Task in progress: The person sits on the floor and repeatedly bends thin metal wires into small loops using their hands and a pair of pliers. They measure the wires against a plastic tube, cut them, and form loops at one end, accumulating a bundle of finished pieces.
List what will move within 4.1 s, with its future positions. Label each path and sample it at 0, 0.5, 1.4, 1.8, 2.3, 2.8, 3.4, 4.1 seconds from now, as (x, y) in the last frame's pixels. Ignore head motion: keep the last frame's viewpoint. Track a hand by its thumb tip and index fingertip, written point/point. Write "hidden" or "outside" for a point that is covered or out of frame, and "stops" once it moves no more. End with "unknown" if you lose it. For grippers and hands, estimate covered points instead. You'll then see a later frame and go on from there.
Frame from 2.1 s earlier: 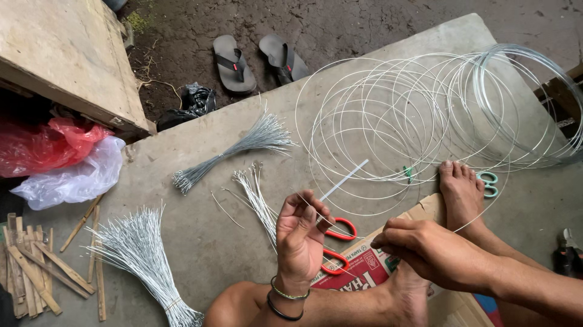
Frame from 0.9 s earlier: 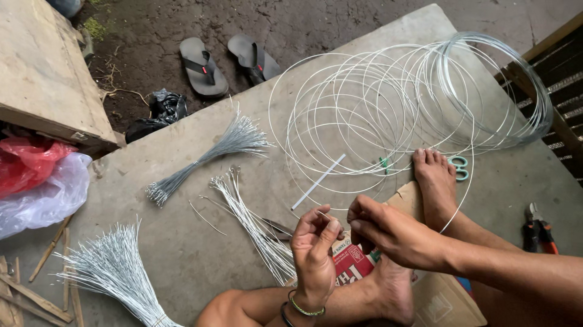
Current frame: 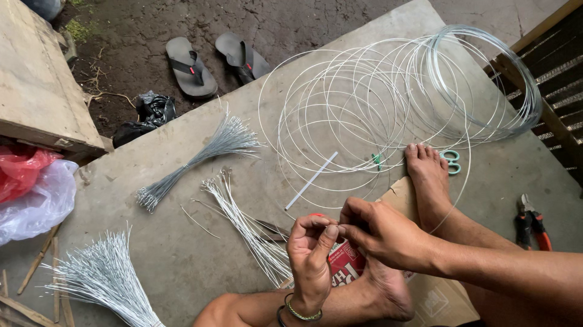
short wire piece with looped end: hidden hidden hidden hidden hidden hidden (221, 238) (181, 279)
left hand: (330, 229)/(326, 223) (311, 223)/(305, 216) (316, 227)/(314, 223) (319, 230)/(313, 227) (314, 228)/(308, 229) (294, 223)/(290, 210) (207, 205)/(201, 199) (183, 258)/(178, 261)
right hand: (342, 230)/(346, 225) (345, 239)/(345, 233) (347, 236)/(345, 230) (343, 238)/(340, 231) (353, 239)/(344, 234) (354, 232)/(349, 225) (351, 234)/(345, 229) (346, 228)/(347, 225)

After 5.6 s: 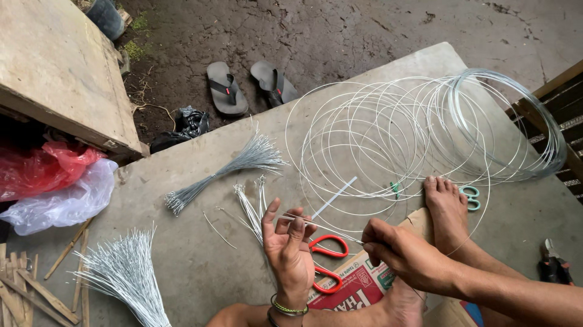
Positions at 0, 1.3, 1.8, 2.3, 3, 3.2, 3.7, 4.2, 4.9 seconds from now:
long thin coiled wire: (357, 242) (350, 242) (345, 242) (349, 243) (349, 247) (348, 242) (348, 246) (357, 241) (361, 240)
short wire piece with looped end: (319, 227) (334, 234) (332, 236) (338, 238) (336, 240) (338, 238) (324, 238) (290, 234) (289, 233)
left hand: (298, 221)/(279, 200) (340, 241)/(328, 225) (332, 239)/(322, 228) (342, 246)/(335, 236) (340, 244)/(326, 226) (340, 240)/(340, 231) (303, 228)/(304, 227) (209, 221)/(210, 224) (209, 220)/(208, 224)
right hand: (367, 248)/(371, 247) (357, 249)/(358, 248) (356, 256)/(352, 247) (356, 254)/(354, 249) (354, 253)/(354, 248) (354, 251)/(355, 248) (352, 248)/(356, 252) (364, 244)/(375, 248) (377, 244)/(376, 239)

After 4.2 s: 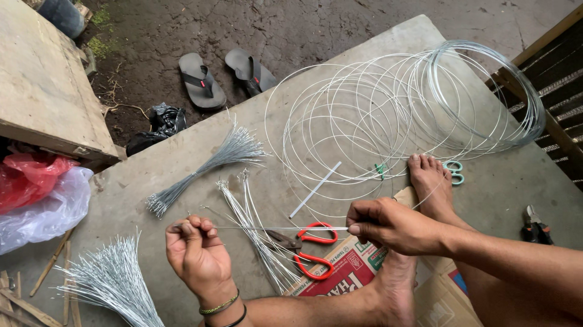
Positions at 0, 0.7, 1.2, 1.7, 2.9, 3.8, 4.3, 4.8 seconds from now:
long thin coiled wire: (342, 228) (346, 226) (360, 213) (340, 211) (360, 204) (396, 171) (403, 176) (386, 162)
short wire piece with looped end: (273, 228) (273, 226) (302, 220) (336, 211) (354, 208) (394, 174) (402, 177) (385, 167)
left hand: (188, 223)/(189, 226) (190, 221)/(189, 226) (217, 218)/(193, 208) (336, 222)/(339, 215) (327, 216)/(338, 213) (393, 187)/(395, 181) (393, 192)/(394, 188) (382, 166)/(381, 166)
right hand: (349, 230)/(360, 233) (362, 229)/(360, 223) (375, 212)/(371, 204) (357, 219)/(350, 213) (374, 214)/(378, 209) (402, 159)/(396, 163) (413, 166)/(421, 162) (396, 170)/(381, 129)

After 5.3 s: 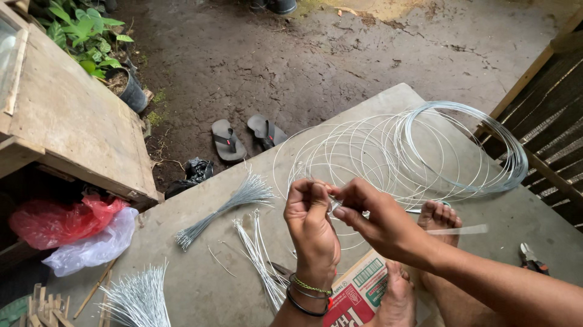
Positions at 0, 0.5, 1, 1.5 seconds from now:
long thin coiled wire: (334, 203) (340, 202) (329, 219) (321, 240)
short wire piece with looped end: (333, 204) (290, 194) (265, 218) (267, 248)
left hand: (321, 185)/(320, 186) (245, 184)/(244, 190) (201, 217)/(203, 222) (215, 248)/(218, 248)
right hand: (338, 214)/(339, 196) (352, 208)/(354, 203) (343, 223)/(342, 217) (339, 242)/(334, 236)

